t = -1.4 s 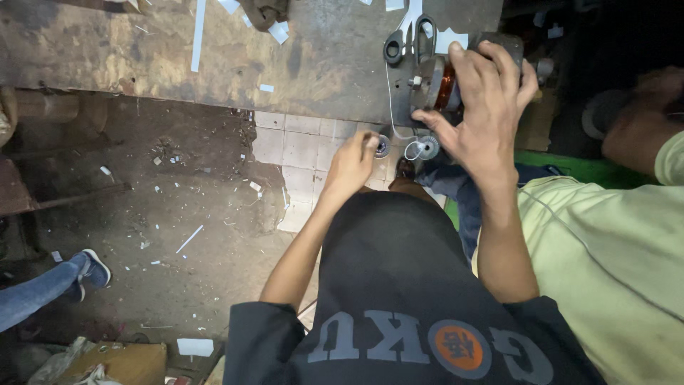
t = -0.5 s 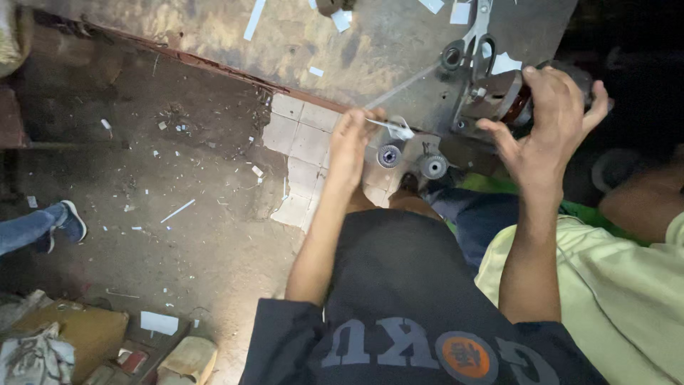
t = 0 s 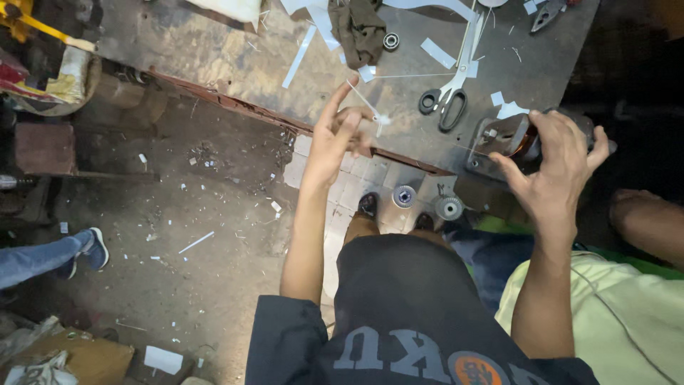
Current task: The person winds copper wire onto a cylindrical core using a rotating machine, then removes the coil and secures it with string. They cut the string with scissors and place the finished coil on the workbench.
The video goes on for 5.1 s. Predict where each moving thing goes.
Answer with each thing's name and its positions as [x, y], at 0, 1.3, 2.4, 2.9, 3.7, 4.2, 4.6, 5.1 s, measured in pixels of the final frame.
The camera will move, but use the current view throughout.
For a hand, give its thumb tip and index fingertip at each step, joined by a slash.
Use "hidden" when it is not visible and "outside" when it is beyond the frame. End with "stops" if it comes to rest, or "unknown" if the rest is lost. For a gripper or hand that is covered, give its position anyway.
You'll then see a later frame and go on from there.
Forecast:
copper wire coil: [530, 144] [540, 121] [530, 126] [526, 131] [524, 124] [523, 119] [512, 124] [514, 124]
slotted brown former plate: [506, 137] [518, 114] [511, 120] [509, 124] [510, 118] [511, 114] [500, 120] [503, 121]
dark coil former base with core: hidden [549, 127] [540, 129] [535, 133] [534, 128] [532, 122] [522, 126] [526, 126]
white string: [366, 98] [449, 119] stops
winding machine crank handle: hidden [599, 142] [599, 142] [599, 142] [599, 142] [599, 142] [589, 152] [566, 165]
left hand: [358, 114]/[351, 81] [507, 112]/[512, 97] [495, 121]/[493, 109] [491, 115]/[489, 102] [449, 150]/[450, 140] [493, 109]/[521, 88] [496, 103]/[515, 108] [496, 102]/[513, 108]
right hand: [490, 159]/[537, 118] [503, 132]/[552, 91] [493, 134]/[544, 97] [489, 136]/[536, 100] [489, 135]/[538, 93] [492, 131]/[536, 87] [554, 160]/[594, 139] [534, 169]/[551, 163]

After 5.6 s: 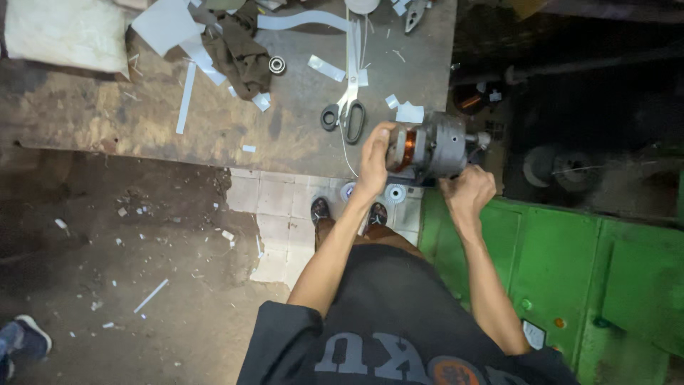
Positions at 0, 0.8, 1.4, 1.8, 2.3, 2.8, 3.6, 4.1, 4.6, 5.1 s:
copper wire coil: [408, 149] [417, 175] [400, 178] [409, 170] [395, 171] hidden hidden hidden hidden hidden
slotted brown former plate: [397, 148] [404, 174] [391, 177] [397, 169] [385, 166] [385, 155] [386, 157] [381, 160] [380, 167] [370, 164]
dark coil former base with core: [420, 149] [428, 174] [412, 179] [421, 170] [404, 173] hidden hidden hidden hidden hidden
winding machine crank handle: [468, 180] [479, 151] [465, 151] [473, 140] hidden hidden hidden hidden hidden hidden
left hand: [384, 132]/[401, 132] [389, 159]/[405, 159] [380, 168]/[398, 169] [385, 157]/[399, 158] [363, 158]/[363, 142] [385, 160]/[381, 158] [384, 165]/[382, 146] [383, 168]/[381, 146] [379, 170]/[378, 151] [349, 165]/[364, 155]
right hand: [442, 181]/[454, 178] [467, 157]/[464, 151] [451, 146]/[457, 147] [462, 161]/[462, 135] [407, 109]/[389, 140] [404, 112]/[393, 147] [376, 180]/[382, 127] [407, 202]/[371, 156] [403, 206]/[379, 164] [405, 215]/[374, 168]

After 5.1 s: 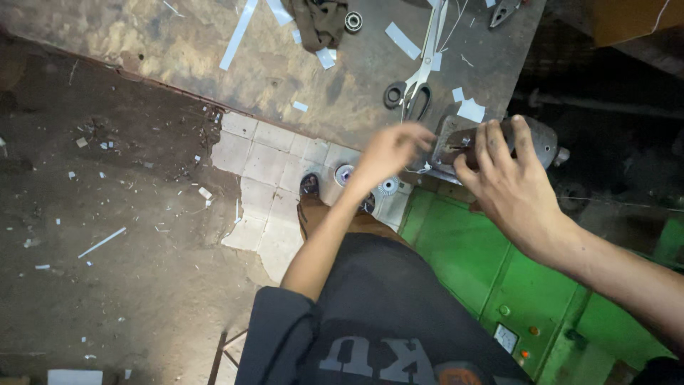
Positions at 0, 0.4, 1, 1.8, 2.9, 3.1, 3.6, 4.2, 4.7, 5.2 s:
copper wire coil: hidden hidden hidden hidden hidden hidden hidden [411, 129] [434, 122] [428, 150]
slotted brown former plate: [463, 145] [463, 141] [471, 146] [471, 143] [471, 131] [465, 131] [459, 134] [428, 101] [410, 143] [403, 156]
small metal nut: [464, 142] [464, 142] [465, 143] [462, 139] [429, 123] stops
left hand: [422, 138]/[439, 131] [444, 133]/[451, 141] [451, 140]/[455, 133] [460, 148]/[468, 128] [458, 120]/[472, 110] [463, 116]/[482, 114] [452, 124]/[475, 124] [349, 81]/[404, 78] [391, 135]/[383, 104] [392, 141]/[385, 108]
right hand: [480, 209]/[469, 151] [479, 204]/[463, 146] [484, 193]/[471, 152] [488, 201]/[468, 149] [489, 186]/[470, 137] [504, 181]/[466, 127] [493, 158]/[474, 131] [476, 145]/[438, 103] [451, 201]/[433, 169] [388, 237]/[388, 224]

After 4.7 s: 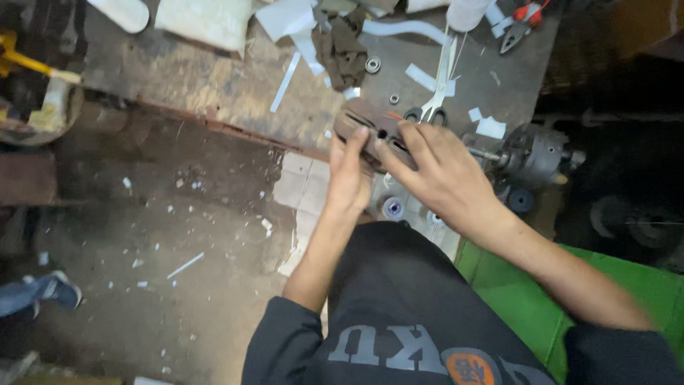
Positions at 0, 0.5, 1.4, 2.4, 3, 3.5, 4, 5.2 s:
copper wire coil: [392, 115] [405, 146] hidden [393, 145] [401, 153] [407, 151] [409, 155] [404, 141]
slotted brown former plate: [376, 134] [378, 156] [396, 186] [403, 174] [435, 152] [453, 117] hidden [430, 101]
dark coil former base with core: hidden [420, 179] [384, 165] hidden [403, 157] [405, 159] [406, 165] [407, 157]
white string: [365, 120] [365, 120] [466, 174] [486, 89] stops
left hand: [364, 131]/[359, 110] [371, 139]/[366, 116] [401, 170]/[398, 141] [389, 153]/[391, 138] [388, 150]/[393, 136] [390, 148]/[395, 136] [394, 154]/[391, 147] [400, 158]/[391, 146]
right hand: [413, 177]/[386, 145] [388, 232]/[388, 221] [453, 222]/[465, 212] [440, 174]/[426, 160] [453, 129]/[452, 119] [474, 94]/[469, 85] unknown

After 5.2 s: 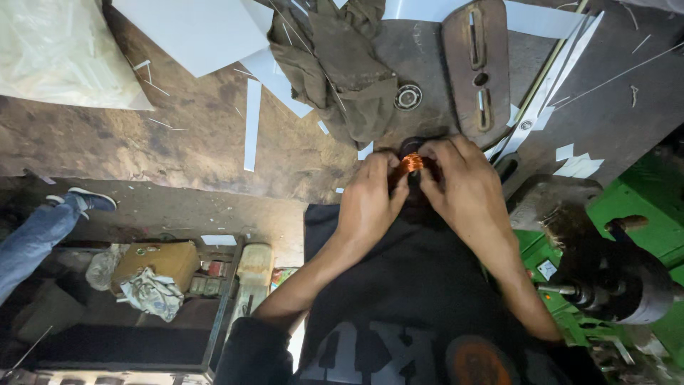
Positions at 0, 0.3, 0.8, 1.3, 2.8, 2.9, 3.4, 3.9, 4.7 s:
copper wire coil: [413, 164] [412, 167] [420, 169] [420, 167] [425, 173] [427, 170] [427, 165] [429, 171] [425, 190]
left hand: [405, 180]/[391, 162] [407, 183]/[398, 159] [413, 179]/[412, 153] [414, 177]/[412, 153] [417, 179]/[418, 149] [416, 178]/[418, 150] [410, 179]/[417, 147] [413, 177]/[419, 143] [422, 197]/[416, 169]
right hand: [424, 172]/[428, 150] [422, 175]/[428, 153] [418, 175]/[430, 153] [422, 172]/[436, 151] [424, 173]/[438, 151] [426, 172]/[439, 149] [429, 172]/[436, 145] [429, 176]/[438, 152] [430, 191]/[443, 170]

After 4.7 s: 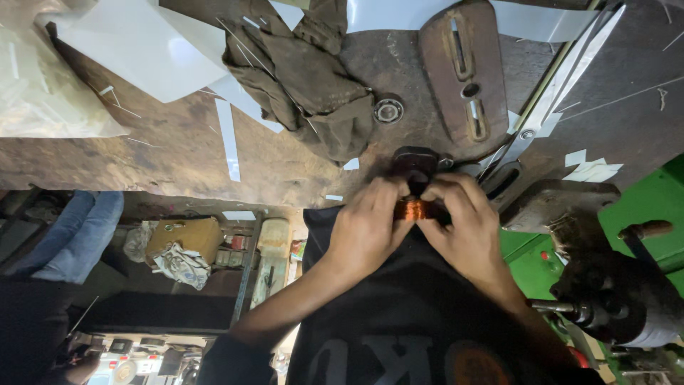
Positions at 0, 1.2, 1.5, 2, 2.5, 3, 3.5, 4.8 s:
copper wire coil: [414, 210] [395, 198] [393, 194] [402, 195] [403, 190] [407, 195] [410, 194] [409, 204]
left hand: [411, 216]/[403, 189] [385, 211]/[370, 173] [393, 199]/[369, 172] [395, 206]/[393, 165] [396, 202]/[394, 161] [399, 203]/[406, 169] [403, 200]/[408, 179] [397, 211]/[405, 212]
right hand: [420, 209]/[432, 190] [405, 208]/[416, 167] [406, 204]/[406, 166] [403, 201]/[412, 171] [407, 200]/[415, 162] [461, 191]/[472, 171] [437, 191]/[430, 167] [423, 212]/[412, 193]

